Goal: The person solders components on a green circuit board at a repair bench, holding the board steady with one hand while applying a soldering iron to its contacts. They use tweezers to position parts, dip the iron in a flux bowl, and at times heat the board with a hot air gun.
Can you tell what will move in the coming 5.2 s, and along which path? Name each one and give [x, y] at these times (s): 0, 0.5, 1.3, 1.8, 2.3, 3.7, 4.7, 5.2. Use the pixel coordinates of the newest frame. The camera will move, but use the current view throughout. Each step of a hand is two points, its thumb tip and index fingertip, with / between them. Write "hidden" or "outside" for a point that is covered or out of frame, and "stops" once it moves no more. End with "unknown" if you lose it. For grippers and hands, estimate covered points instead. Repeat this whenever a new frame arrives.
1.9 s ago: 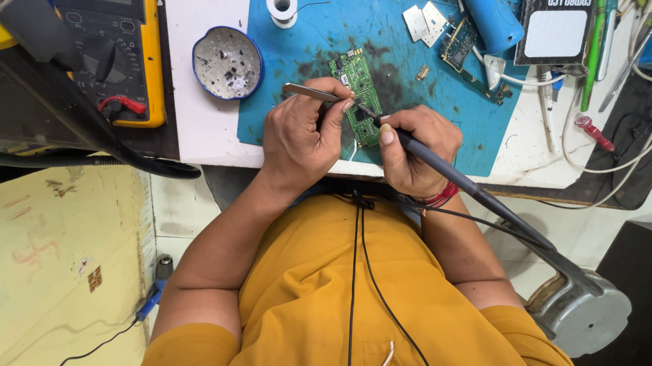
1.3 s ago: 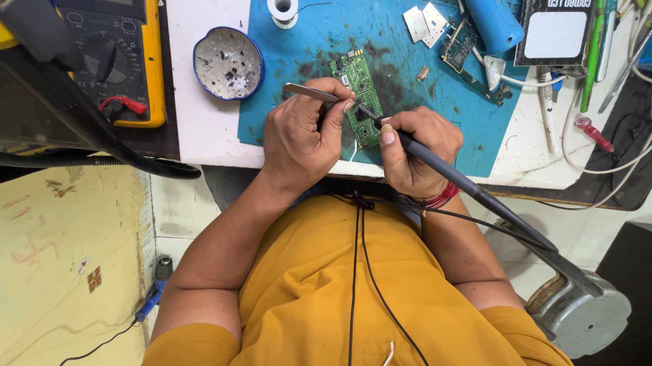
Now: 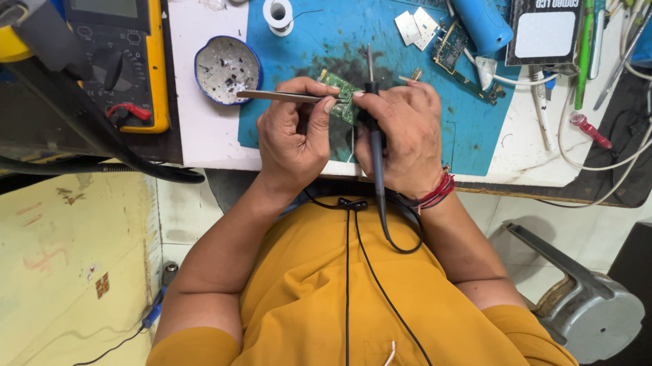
grey soldering iron: [376, 150] [419, 150] [422, 162] [422, 163] [422, 162] [420, 163] [407, 173] [407, 173]
metal tweezers: [290, 97] [298, 102] [309, 103] stops
left hand: [328, 100]/[322, 89] [336, 101]/[335, 96] [343, 104]/[340, 100] stops
right hand: [364, 130]/[359, 94] [385, 118]/[399, 85] [387, 126]/[394, 130] [386, 126]/[392, 131] [386, 125]/[392, 131] [385, 126]/[393, 130] [378, 133]/[386, 135] [378, 133]/[386, 135]

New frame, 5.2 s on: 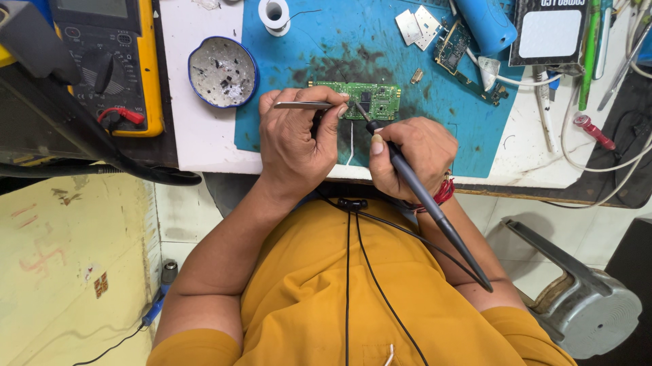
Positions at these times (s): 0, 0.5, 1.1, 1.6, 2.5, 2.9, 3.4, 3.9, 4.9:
grey soldering iron: [407, 175] [423, 168] [421, 164] [422, 164] [429, 193] [393, 169] [447, 141] [440, 143] [438, 143]
metal tweezers: [308, 105] [304, 105] [307, 104] [308, 104] [292, 99] [291, 99] [300, 104] [306, 106] [306, 106]
left hand: [342, 105]/[340, 103] [340, 103]/[339, 101] [342, 105]/[339, 102] [341, 106]/[339, 101] [330, 97]/[323, 82] [327, 97]/[323, 87] [339, 104]/[335, 104] stops
right hand: [378, 134]/[386, 136] [389, 131]/[398, 127] [386, 126]/[394, 132] [389, 125]/[395, 131] [402, 152]/[408, 137] [371, 134]/[376, 111] [402, 119]/[407, 115] [387, 118]/[397, 116] [385, 119]/[397, 114]

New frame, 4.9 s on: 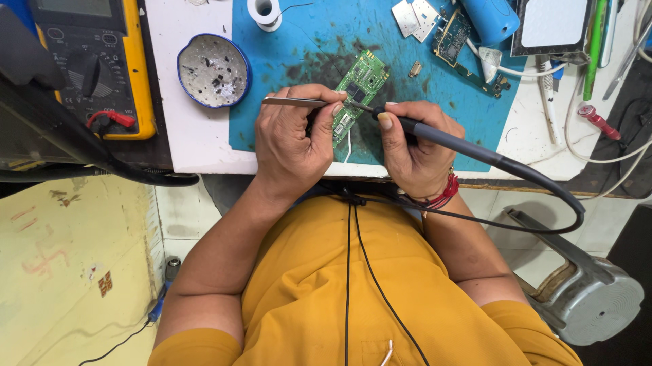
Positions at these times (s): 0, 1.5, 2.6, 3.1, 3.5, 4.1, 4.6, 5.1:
grey soldering iron: [438, 136] [433, 132] [437, 133] [442, 141] [434, 138] [433, 138] [428, 141] [426, 144]
metal tweezers: [302, 102] [174, 109] [190, 127] [294, 100] stops
left hand: [338, 102]/[334, 100] [204, 84]/[198, 80] [227, 103]/[221, 97] [332, 97]/[328, 93] stops
right hand: [383, 113]/[395, 108] [390, 109]/[399, 96] [400, 108]/[405, 98] [396, 113]/[403, 111] [388, 112]/[394, 110] [387, 113]/[394, 111] stops

